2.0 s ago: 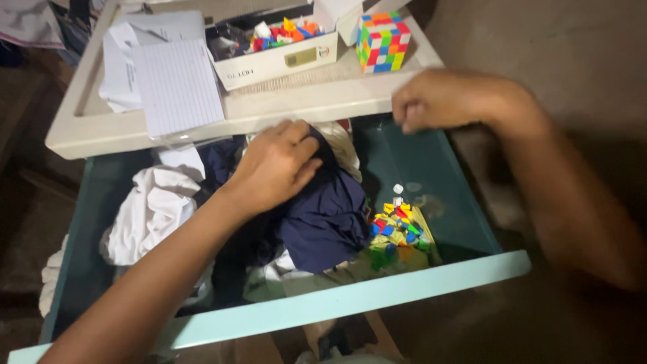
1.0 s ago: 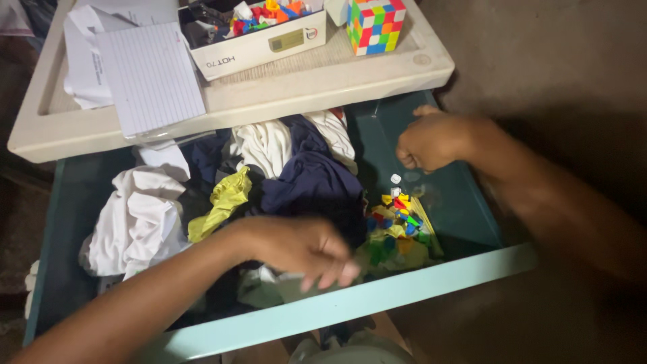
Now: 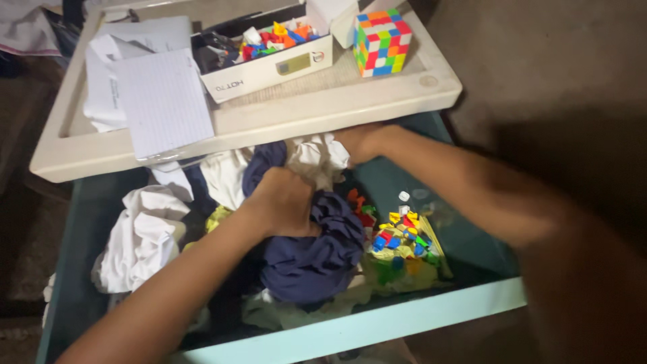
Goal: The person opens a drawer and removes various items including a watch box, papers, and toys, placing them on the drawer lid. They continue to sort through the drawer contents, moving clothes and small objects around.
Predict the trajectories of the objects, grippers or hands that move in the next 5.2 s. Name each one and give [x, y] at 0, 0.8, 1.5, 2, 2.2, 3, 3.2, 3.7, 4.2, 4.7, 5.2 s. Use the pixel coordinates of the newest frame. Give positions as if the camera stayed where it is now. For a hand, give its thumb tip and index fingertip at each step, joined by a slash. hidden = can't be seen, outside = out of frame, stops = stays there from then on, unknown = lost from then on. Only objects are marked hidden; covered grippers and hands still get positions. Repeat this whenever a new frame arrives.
navy blue garment: [308, 243] [297, 289] stops
small white box with holographic flap: hidden [361, 137] [274, 81] [274, 79] [280, 79] [268, 79] [267, 78] [271, 81] [272, 84] [280, 81] [292, 62]
left hand: [315, 231]/[295, 206] [337, 209]/[328, 171] [272, 110]/[237, 55] [278, 129]/[252, 65] [277, 127]/[259, 70] [243, 102]/[241, 59] [237, 99]/[243, 64] [242, 112]/[238, 56] [246, 120]/[234, 61] [253, 105]/[241, 65] [256, 106]/[236, 65]
right hand: [351, 168]/[326, 127] [386, 184]/[361, 126] [291, 156]/[309, 89] [299, 104]/[295, 65] [306, 99]/[296, 61] [295, 86]/[283, 65] [293, 85]/[280, 65] [294, 90]/[279, 54] [291, 99]/[288, 54] [284, 107]/[275, 70] [295, 78]/[292, 46]

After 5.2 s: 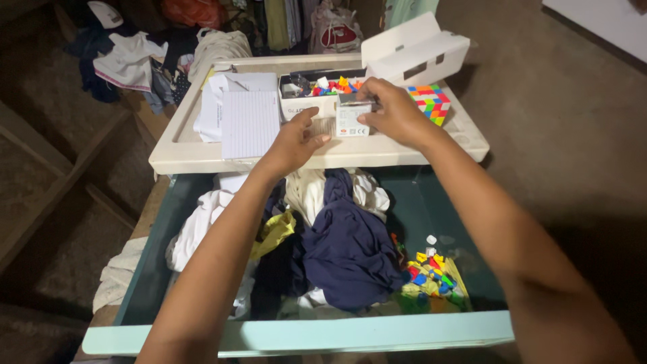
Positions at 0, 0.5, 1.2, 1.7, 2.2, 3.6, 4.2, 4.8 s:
navy blue garment: [347, 251] [347, 251] [329, 250] [328, 251] [329, 258] [341, 253] [341, 263] [343, 249]
first handful of colorful cube pieces: [423, 277] [423, 277] [423, 277] [395, 283] [398, 299] [326, 70] [337, 81] [337, 81]
second handful of colorful cube pieces: hidden hidden hidden hidden hidden [424, 259] [424, 259] [438, 277]
left hand: [326, 138]/[317, 110] [353, 156]/[361, 136] [342, 263]/[352, 256] [341, 262]/[351, 258] [340, 267]/[353, 257] [348, 231]/[355, 210] [347, 232]/[355, 212] [411, 292]/[412, 271]
right hand: [360, 122]/[362, 101] [428, 178]/[420, 178] [408, 253]/[378, 231] [406, 307]/[387, 280] [412, 304]/[402, 306] [323, 90]/[316, 70] [368, 82]/[355, 67] [442, 279]/[416, 262]

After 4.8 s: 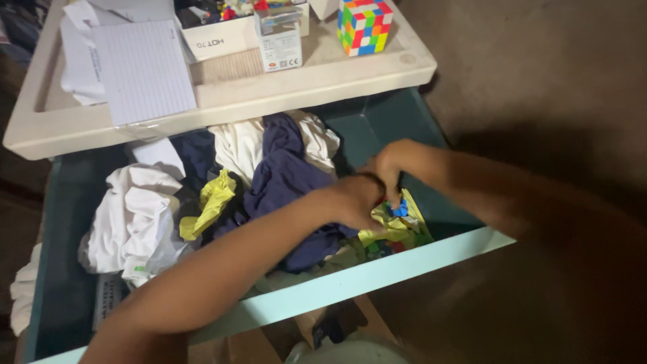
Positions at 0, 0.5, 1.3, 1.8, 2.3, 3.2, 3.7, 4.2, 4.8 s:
second handful of colorful cube pieces: [397, 206] [398, 191] [401, 153] [382, 99] outside outside stops
crumpled yellow paper: [384, 224] [381, 237] [364, 147] [313, 126] [240, 64] [212, 26] [230, 35] stops
flat yellow paper piece: hidden hidden [392, 193] [376, 198] stops
left hand: [374, 230]/[372, 207] [361, 240]/[367, 232] [349, 161]/[354, 155] [299, 153]/[315, 143] [238, 107]/[254, 95] [195, 62]/[188, 46] [198, 64]/[195, 22] [207, 69]/[208, 32] [234, 58]/[218, 27]
right hand: [402, 207]/[374, 195] [404, 230]/[395, 238] [394, 177]/[374, 160] [362, 116]/[355, 103] outside outside outside outside outside

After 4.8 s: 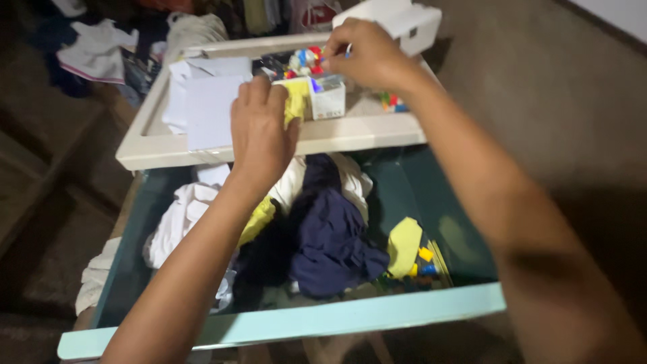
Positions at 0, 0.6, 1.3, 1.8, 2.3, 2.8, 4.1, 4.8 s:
navy blue garment: [332, 238] [332, 238] [332, 238] [332, 238] [332, 238] [308, 232] [309, 229] [308, 223]
third handful of colorful cube pieces: [395, 273] [395, 273] [395, 273] [395, 273] [395, 273] [395, 273] [389, 282] [315, 61]
flat yellow paper piece: [403, 247] [399, 259] [367, 167] [272, 109] [277, 116] stops
left hand: [293, 119]/[286, 99] [397, 257]/[399, 239] [346, 146]/[354, 126] [255, 115]/[239, 95] [374, 218]/[382, 209] [344, 288]/[367, 280] [341, 283]/[343, 275] [343, 280]/[345, 273]
right hand: [325, 71]/[331, 61] [405, 206]/[411, 202] [399, 181]/[386, 176] [391, 196]/[391, 192] [409, 237]/[396, 231] [434, 277]/[426, 262] [388, 291]/[376, 291] [304, 70]/[297, 58]

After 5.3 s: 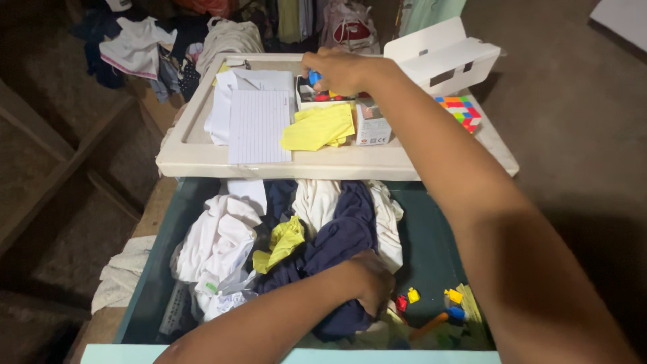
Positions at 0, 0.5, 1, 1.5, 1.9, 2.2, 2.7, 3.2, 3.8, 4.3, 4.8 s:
navy blue garment: [339, 245] [342, 240] [345, 243] [343, 241] [345, 242] [343, 242] [342, 241] [342, 239] [346, 254] [362, 272] [364, 250]
third handful of colorful cube pieces: [317, 81] [324, 93] [324, 93] [324, 93] [324, 93] [324, 93] [324, 93] [324, 93] hidden hidden hidden
fourth handful of colorful cube pieces: [455, 314] [455, 314] [455, 314] [455, 314] [457, 317] [458, 318] [460, 320] [426, 148] [314, 77] [339, 95] [339, 95]
left hand: [373, 311]/[374, 298] [376, 310]/[373, 299] [373, 311]/[372, 299] [367, 314]/[373, 302] [366, 315]/[374, 301] [366, 314]/[373, 301] [366, 311]/[365, 295] [365, 309]/[370, 292] [376, 299]/[389, 284] [383, 258]/[397, 240] [452, 287]/[465, 266]
right hand: [318, 90]/[307, 74] [381, 118]/[377, 114] [453, 289]/[436, 273] [431, 336]/[406, 329] [457, 329]/[435, 321] [476, 326]/[456, 324] [473, 323]/[445, 321] [431, 172]/[401, 150] [315, 93]/[300, 67] [393, 109]/[379, 97] [467, 247]/[463, 247]

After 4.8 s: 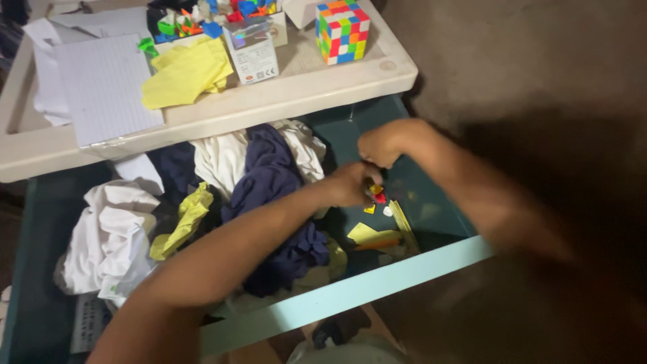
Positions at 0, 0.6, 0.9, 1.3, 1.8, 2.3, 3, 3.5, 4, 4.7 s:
yellow paper with handwriting: [403, 225] [397, 224] [385, 209] [194, 56] [174, 71] stops
yellow paper strip: [369, 235] [369, 235] [369, 235] [369, 235] [369, 235] [377, 244] [388, 257] [330, 177] [299, 96] [165, 31]
small orange screwdriver: [377, 245] [377, 245] [377, 245] [377, 245] [377, 245] hidden hidden [320, 147] [238, 133] [152, 104]
left hand: [371, 207]/[381, 184] [388, 214]/[389, 209] [356, 192]/[360, 188] [156, 66]/[151, 66] [255, 86]/[250, 68] [383, 259]/[405, 237] [381, 252]/[394, 245] [336, 155]/[340, 145] [224, 94]/[229, 88] [99, 78]/[103, 69]
right hand: [379, 165]/[376, 166] [372, 153]/[355, 152] [352, 140]/[346, 137] [346, 146]/[345, 140] [353, 155]/[353, 152] [365, 174]/[362, 172] [360, 175]/[359, 167] [338, 126]/[336, 138] [311, 69]/[302, 52] [166, 90]/[166, 66]

